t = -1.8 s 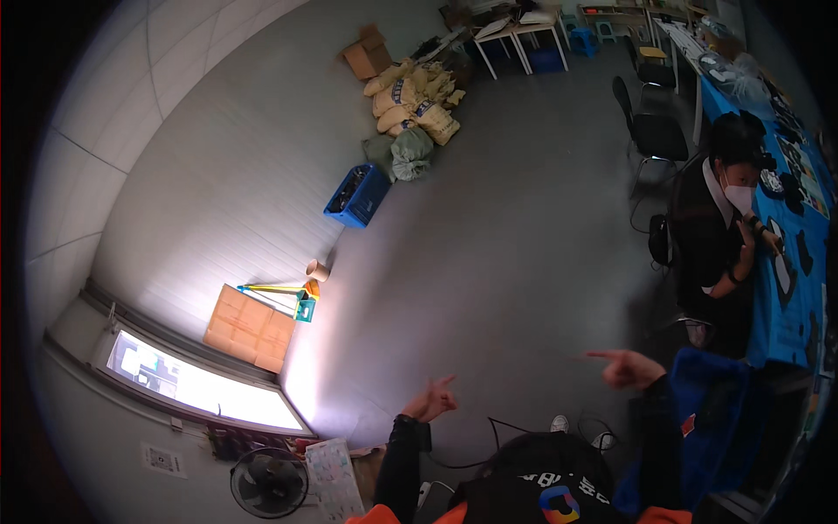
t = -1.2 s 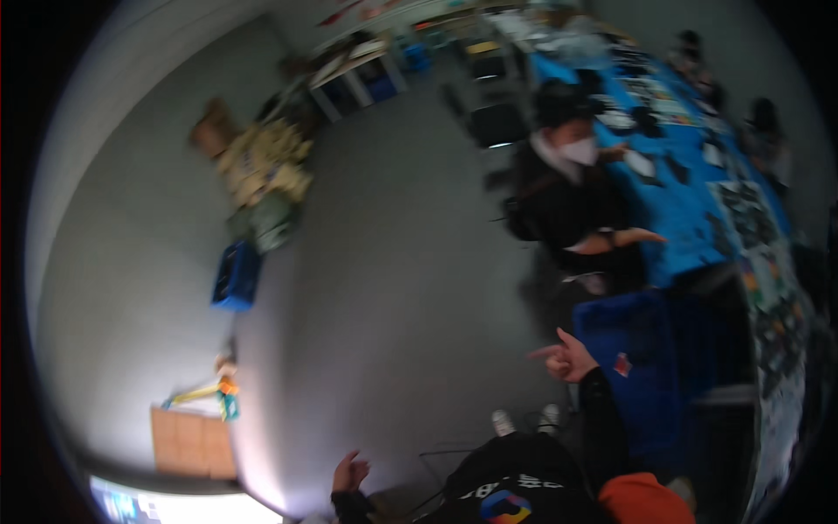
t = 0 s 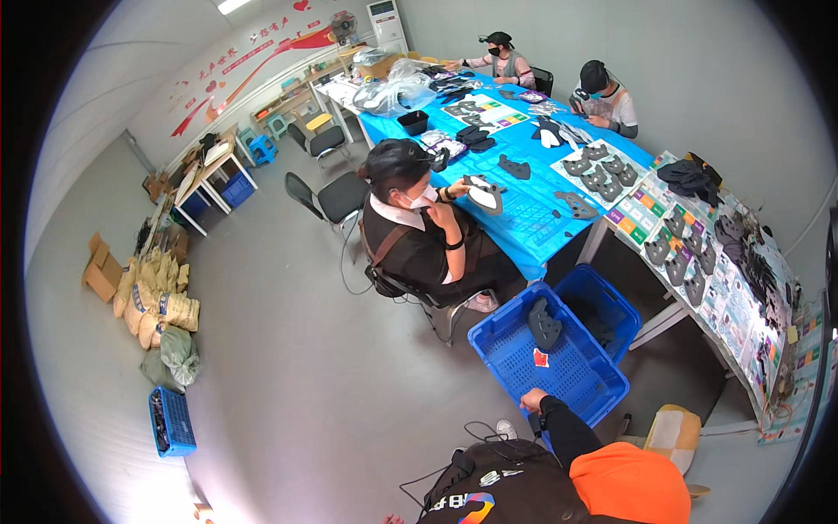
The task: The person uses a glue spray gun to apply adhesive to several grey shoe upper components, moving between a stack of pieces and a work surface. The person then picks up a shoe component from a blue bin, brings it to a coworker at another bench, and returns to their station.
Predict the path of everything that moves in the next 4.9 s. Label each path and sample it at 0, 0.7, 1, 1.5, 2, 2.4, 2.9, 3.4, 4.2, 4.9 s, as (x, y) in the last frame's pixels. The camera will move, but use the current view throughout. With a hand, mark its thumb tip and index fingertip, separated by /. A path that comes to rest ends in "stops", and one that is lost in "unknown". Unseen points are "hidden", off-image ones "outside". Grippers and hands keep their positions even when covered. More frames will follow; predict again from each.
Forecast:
grey shoe upper piece with white strip: (545, 327) (545, 327) (545, 327) (545, 327) (545, 327) (545, 327) (545, 327) (545, 327) (543, 327) (636, 330)
left hand: (390, 509)/(396, 508) (392, 514)/(395, 510) (395, 517)/(398, 514) (395, 511)/(399, 508) (396, 498)/(401, 496) (387, 500)/(393, 500) (372, 517)/(378, 518) (351, 505)/(357, 504) (352, 481)/(356, 485) (368, 453)/(368, 441)
right hand: (520, 400)/(521, 407) (519, 404)/(518, 409) (519, 403)/(518, 409) (519, 405)/(518, 409) (515, 408)/(517, 414) (516, 338)/(521, 304) (533, 395)/(534, 402) (555, 339)/(558, 340) (554, 337)/(558, 339) (629, 310)/(624, 310)

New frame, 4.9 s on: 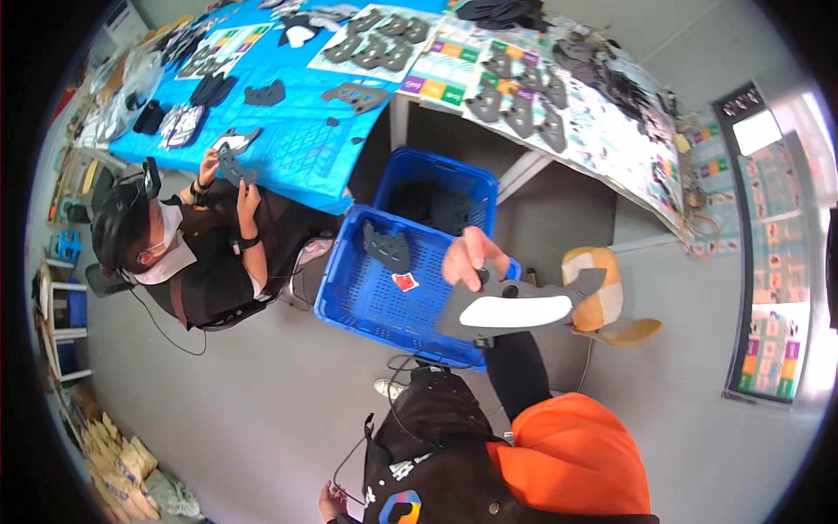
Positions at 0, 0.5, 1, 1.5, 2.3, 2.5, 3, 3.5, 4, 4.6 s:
grey shoe upper piece with white strip: (513, 309) (529, 383) (522, 376) (506, 365) (422, 290) (419, 301) (390, 267) (387, 252) stops
left hand: (338, 487)/(328, 476) (331, 468)/(332, 462) (335, 462)/(336, 456) (331, 460)/(333, 455) (339, 478)/(343, 473) (341, 494)/(347, 490) (344, 507)/(348, 501) (334, 489)/(339, 484) (298, 465)/(304, 462) (225, 462)/(229, 464)
right hand: (488, 264)/(479, 266) (502, 335)/(491, 324) (498, 331)/(483, 320) (471, 319)/(460, 311) (445, 279)/(444, 277) (438, 290)/(436, 289) (406, 260)/(405, 260) (395, 236)/(389, 237) (352, 210)/(339, 170) (410, 337)/(420, 339)

